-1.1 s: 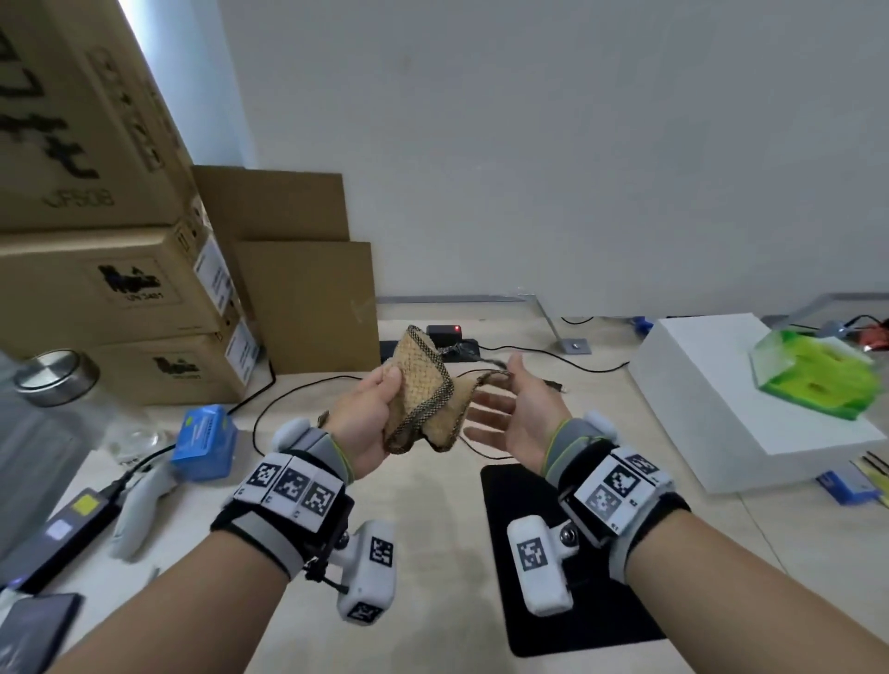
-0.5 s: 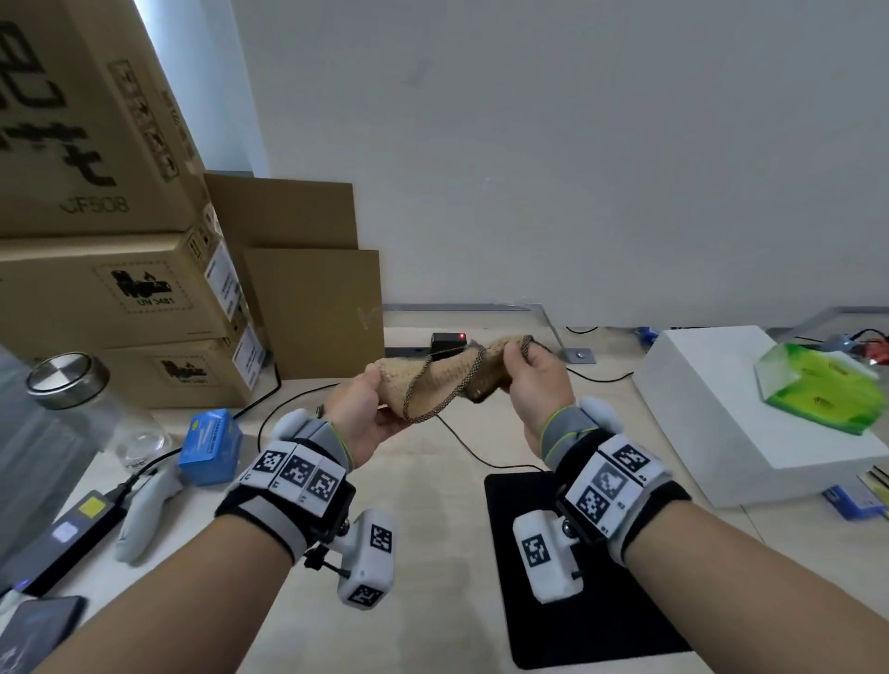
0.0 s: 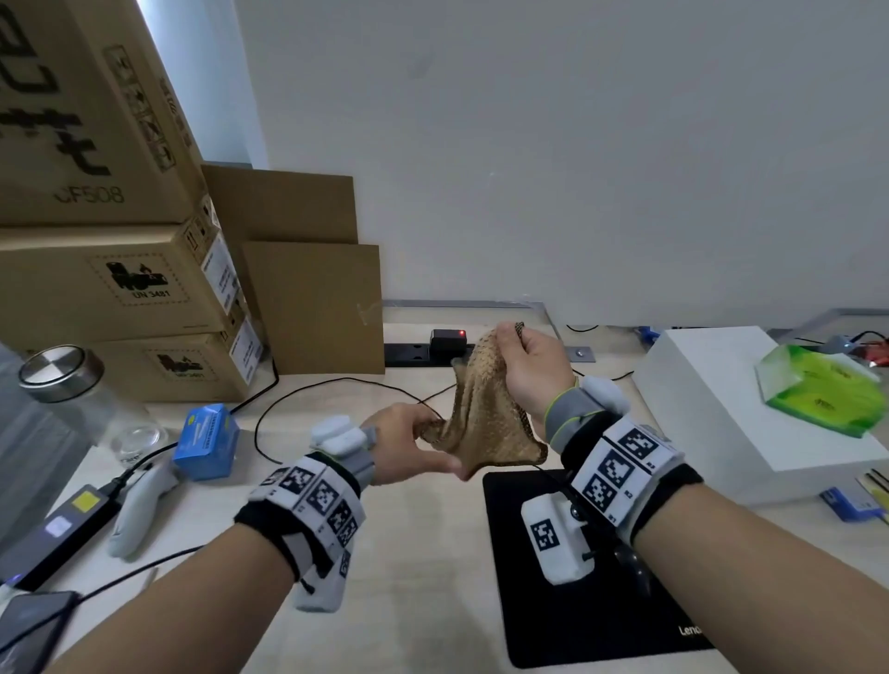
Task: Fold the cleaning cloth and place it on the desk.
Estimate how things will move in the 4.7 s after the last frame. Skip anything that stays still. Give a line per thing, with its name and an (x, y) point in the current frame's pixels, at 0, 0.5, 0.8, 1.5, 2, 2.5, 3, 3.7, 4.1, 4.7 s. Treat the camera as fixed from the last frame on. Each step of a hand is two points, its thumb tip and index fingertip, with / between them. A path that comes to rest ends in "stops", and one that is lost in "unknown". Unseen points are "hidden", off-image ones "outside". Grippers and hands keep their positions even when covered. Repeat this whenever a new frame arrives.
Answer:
tan woven cleaning cloth: (486, 411) (456, 392) (452, 405) (442, 407) (448, 418) (444, 420) (433, 435) (460, 468) (447, 506) (430, 534)
left hand: (462, 455)/(443, 445) (366, 362)/(380, 377) (361, 364)/(378, 381) (396, 367)/(388, 379) (396, 421)/(387, 400) (390, 408)/(399, 407) (391, 384)/(401, 400) (408, 428)/(408, 431) (420, 469)/(425, 478) (404, 502)/(405, 501)
right hand: (501, 319)/(502, 361) (534, 336)/(528, 373) (514, 344)/(520, 358) (482, 405)/(504, 385) (506, 398)/(498, 368) (513, 408)/(516, 396) (484, 409)/(481, 421) (475, 462)/(466, 453) (463, 473)/(454, 483) (450, 499)/(440, 508)

